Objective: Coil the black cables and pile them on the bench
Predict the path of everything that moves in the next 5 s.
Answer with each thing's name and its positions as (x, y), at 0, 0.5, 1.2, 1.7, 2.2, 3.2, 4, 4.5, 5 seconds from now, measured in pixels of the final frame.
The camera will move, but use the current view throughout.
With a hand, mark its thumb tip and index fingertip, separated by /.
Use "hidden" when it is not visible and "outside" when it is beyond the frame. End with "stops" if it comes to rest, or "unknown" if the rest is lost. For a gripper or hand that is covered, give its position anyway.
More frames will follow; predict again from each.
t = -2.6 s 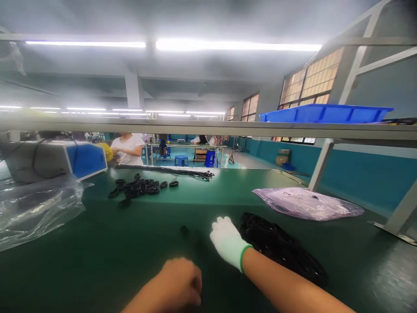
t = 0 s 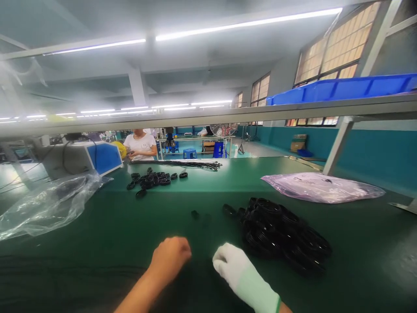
left hand: (187, 254)/(188, 256) (198, 217)/(196, 217) (194, 239)/(196, 240) (190, 236)/(187, 238) (196, 221)/(195, 223) (202, 245)/(198, 249) (190, 233)/(195, 234) (118, 259)/(118, 251) (28, 245)/(48, 235)
right hand: (219, 261)/(220, 264) (226, 243)/(226, 250) (212, 245)/(209, 245) (216, 245)/(215, 250) (213, 237)/(218, 249) (207, 245)/(205, 249) (211, 237)/(210, 236) unknown

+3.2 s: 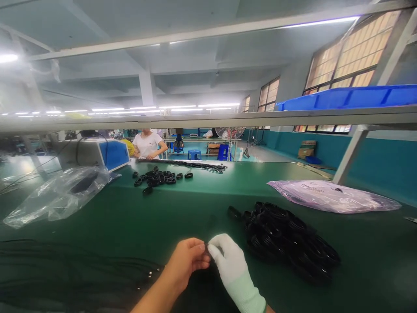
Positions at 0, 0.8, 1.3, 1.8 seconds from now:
left hand: (209, 244)/(205, 249) (196, 233)/(202, 234) (127, 251)/(127, 244) (53, 230)/(69, 223)
right hand: (214, 245)/(211, 249) (217, 237)/(216, 237) unknown

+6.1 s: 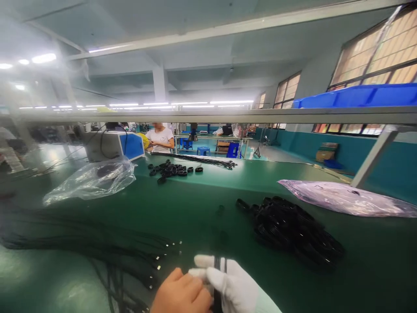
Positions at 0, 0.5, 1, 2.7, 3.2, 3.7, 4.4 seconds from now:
black cable: (218, 280) (210, 278) (220, 270) (210, 302) (213, 310) (212, 296) (207, 296)

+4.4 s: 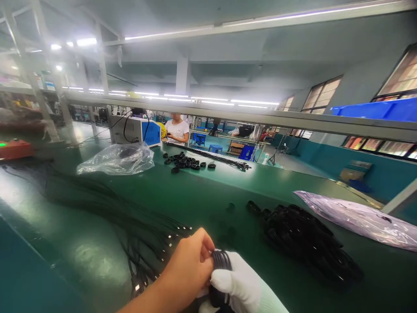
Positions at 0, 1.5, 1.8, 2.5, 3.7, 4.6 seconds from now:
black cable: (220, 276) (235, 253) (237, 260) (219, 261) (228, 259) (218, 252)
left hand: (210, 259)/(213, 253) (221, 245)/(213, 255) (213, 263)/(212, 262) (214, 288)/(225, 250) (216, 242)/(229, 240) (219, 254)/(214, 255)
right hand: (215, 277)/(201, 278) (231, 245)/(222, 238) unknown

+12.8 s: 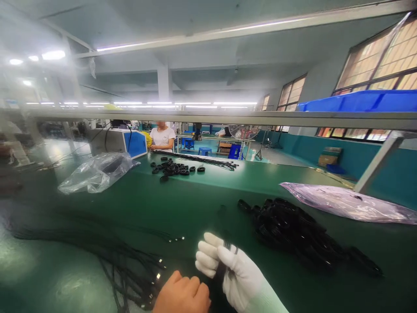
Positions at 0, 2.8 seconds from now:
black cable: (222, 265) (210, 288)
right hand: (219, 247)/(211, 240) (228, 271)/(215, 248)

